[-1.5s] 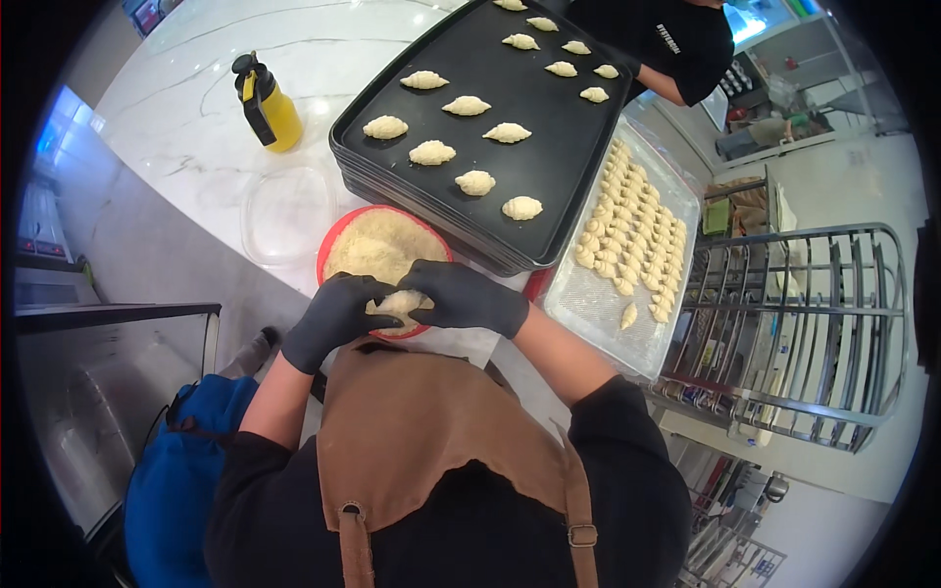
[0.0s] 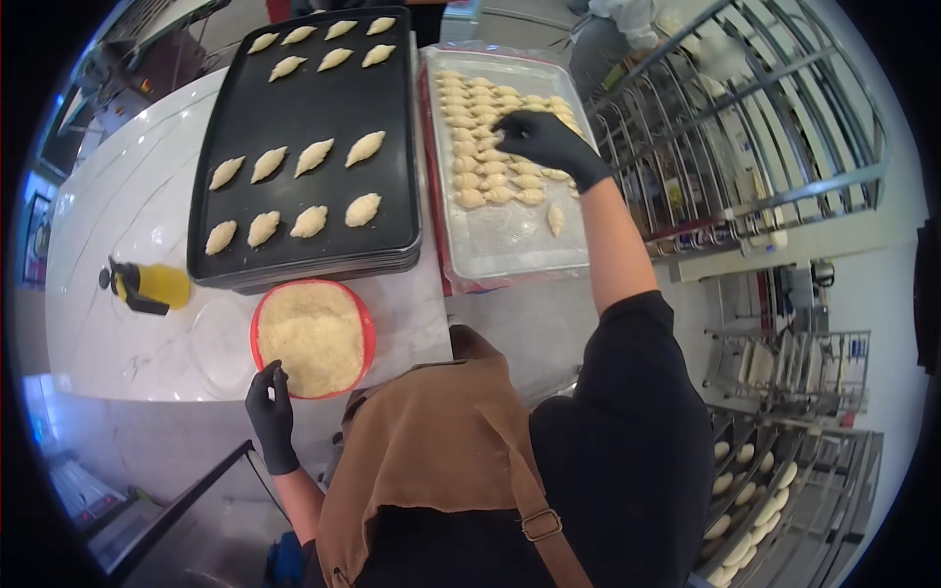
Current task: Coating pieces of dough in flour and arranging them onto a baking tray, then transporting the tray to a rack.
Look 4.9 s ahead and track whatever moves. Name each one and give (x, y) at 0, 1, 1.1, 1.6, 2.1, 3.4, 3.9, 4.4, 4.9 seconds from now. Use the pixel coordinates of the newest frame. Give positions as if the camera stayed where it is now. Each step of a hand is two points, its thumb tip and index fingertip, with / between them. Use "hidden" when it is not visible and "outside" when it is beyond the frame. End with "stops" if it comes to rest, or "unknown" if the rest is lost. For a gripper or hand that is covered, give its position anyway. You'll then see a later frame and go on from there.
rolled dough piece: (556, 218) (454, 255) (390, 307) (344, 300) hidden hidden (303, 322) (315, 322) (318, 318)
left hand: (279, 374)/(276, 364) (263, 371)/(255, 358) (270, 365)/(258, 352) (337, 326)/(320, 301) (264, 345)/(256, 330) (271, 348)/(265, 335) (269, 351)/(262, 338) (304, 352)/(284, 315) (312, 348)/(282, 314)
right hand: (496, 151)/(494, 134) (453, 269)/(440, 253) (398, 313)/(381, 301) (347, 288)/(337, 291) (332, 347)/(310, 324) (309, 333)/(298, 326) (317, 332)/(296, 314) (314, 310)/(306, 307) (331, 323)/(310, 315)

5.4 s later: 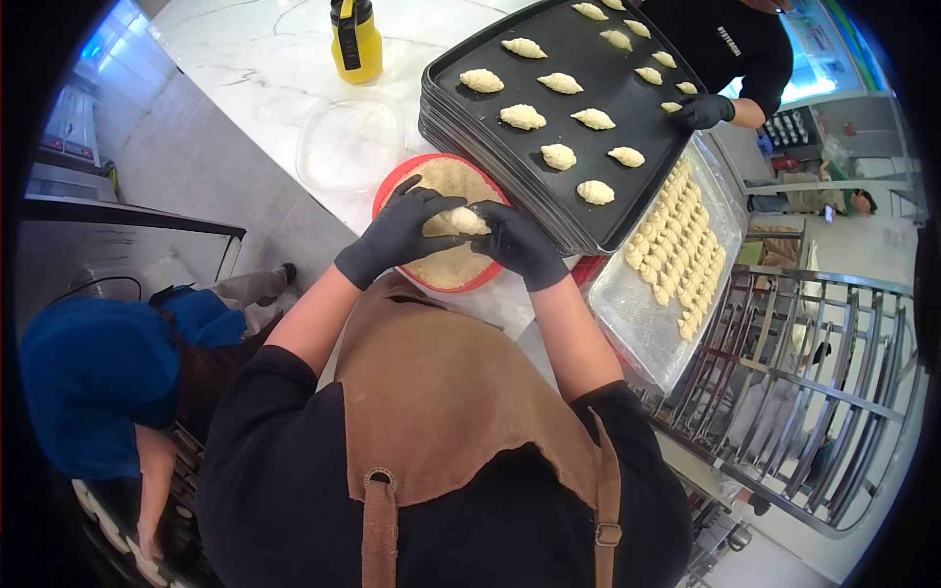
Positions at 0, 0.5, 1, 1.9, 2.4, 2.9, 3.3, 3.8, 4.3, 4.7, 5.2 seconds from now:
rolled dough piece: (466, 220) (421, 176) (413, 187) (421, 206) (435, 214) (439, 211) (432, 209) (451, 209) (458, 209) (475, 216) (473, 214)
left hand: (453, 244)/(463, 205) (421, 193)/(416, 172) (413, 201)/(407, 180) (425, 224)/(425, 196) (443, 235)/(448, 200) (439, 232)/(443, 202) (429, 227)/(432, 202) (444, 231)/(447, 199) (451, 234)/(458, 189) (433, 223)/(451, 181) (440, 231)/(461, 179)
right hand: (480, 209)/(465, 213) (463, 218)/(460, 205) (447, 251)/(435, 221) (469, 214)/(459, 193) (448, 198)/(438, 185) (471, 199)/(467, 192) (478, 209)/(483, 204) (456, 233)/(457, 200) (459, 230)/(460, 201) (470, 229)/(477, 215) (467, 230)/(467, 207)

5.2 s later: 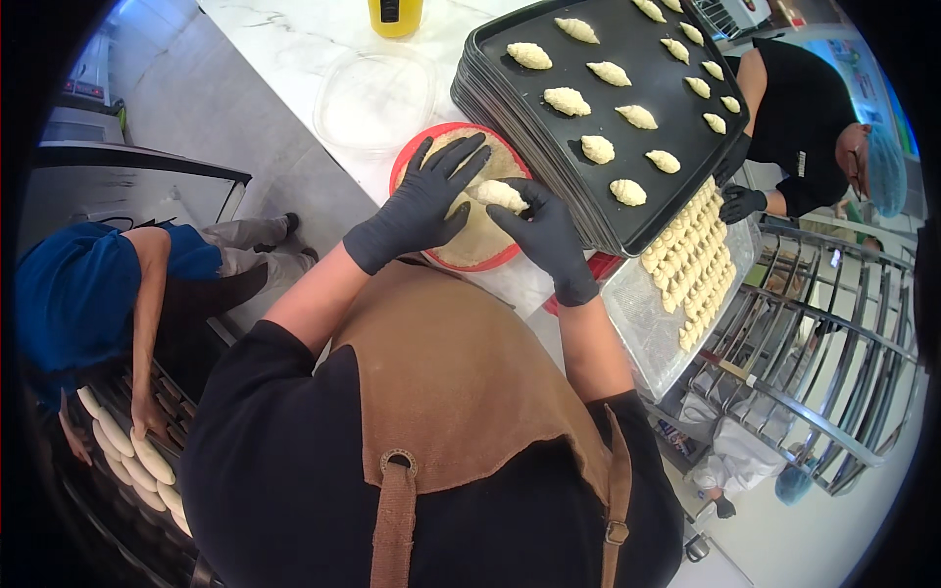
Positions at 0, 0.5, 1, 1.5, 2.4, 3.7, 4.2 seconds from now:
rolled dough piece: (501, 196) (508, 196) (501, 202) (573, 133) (615, 19) stops
left hand: (462, 206)/(493, 156) (454, 200)/(465, 170) (476, 216)/(484, 190) (458, 197)/(465, 172) (434, 174)/(444, 153) (416, 146)/(424, 135) (480, 205)/(473, 155)
right hand: (492, 210)/(495, 186) (502, 211)/(505, 185) (499, 222)/(507, 182) (571, 150)/(577, 116) (615, 32)/(623, 17) (544, 157)/(529, 138) (564, 193)/(505, 181)

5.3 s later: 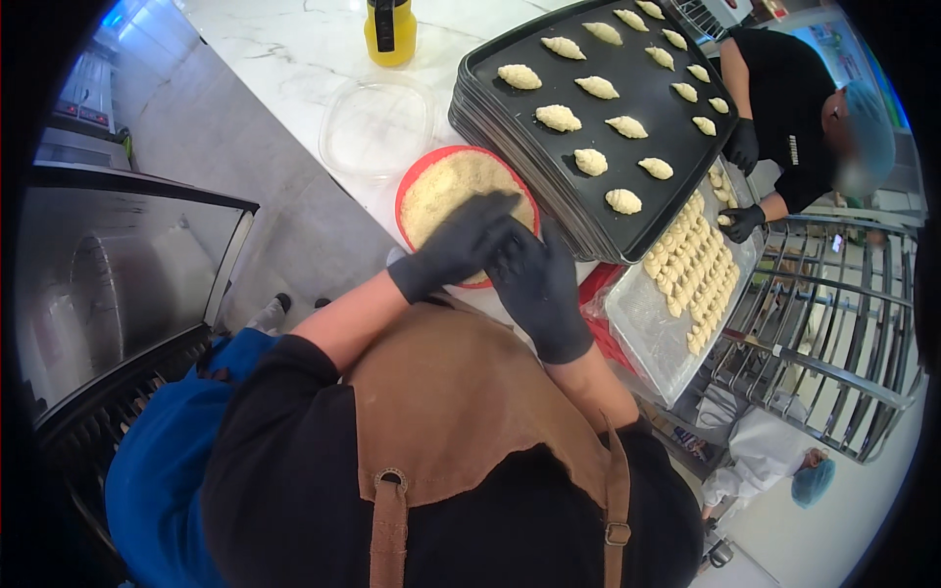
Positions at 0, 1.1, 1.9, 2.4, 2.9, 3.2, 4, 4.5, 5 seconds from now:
rolled dough piece: (694, 344) (694, 344) (681, 337) (676, 334) (672, 332) (673, 333) (673, 331) (682, 346) (593, 310)
left hand: (501, 244)/(516, 204) (493, 271)/(513, 241) (398, 171)/(410, 148) (414, 177)/(428, 154) (420, 185)/(433, 162) (427, 188)/(445, 171) (471, 189)/(490, 174) (484, 198)/(504, 183) (563, 323)/(597, 281)
right hand: (546, 218)/(501, 206) (471, 269)/(460, 237) (715, 315)/(707, 304) (690, 337)/(696, 341) (678, 325)/(681, 339) (679, 328)/(675, 342) (687, 332)/(684, 329) (696, 350)/(691, 342) (630, 309)/(615, 309)

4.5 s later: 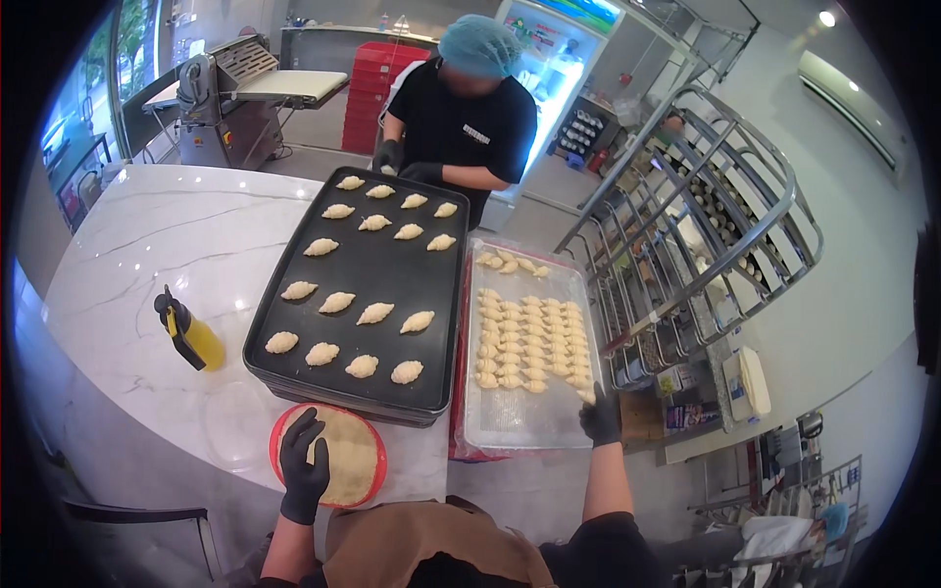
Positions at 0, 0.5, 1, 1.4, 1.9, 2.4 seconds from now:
rolled dough piece: (585, 394) (467, 454) (402, 464) (382, 465) (373, 480) (346, 441)
left hand: (319, 443)/(319, 426) (425, 488)/(420, 447) (418, 478)/(414, 439) (401, 473)/(391, 444) (391, 490)/(384, 446) (339, 475)/(320, 443)
right hand: (593, 389)/(584, 387) (475, 436)/(468, 443) (417, 469)/(406, 426) (420, 458)/(408, 440) (403, 469)/(391, 460) (378, 431)/(358, 426)

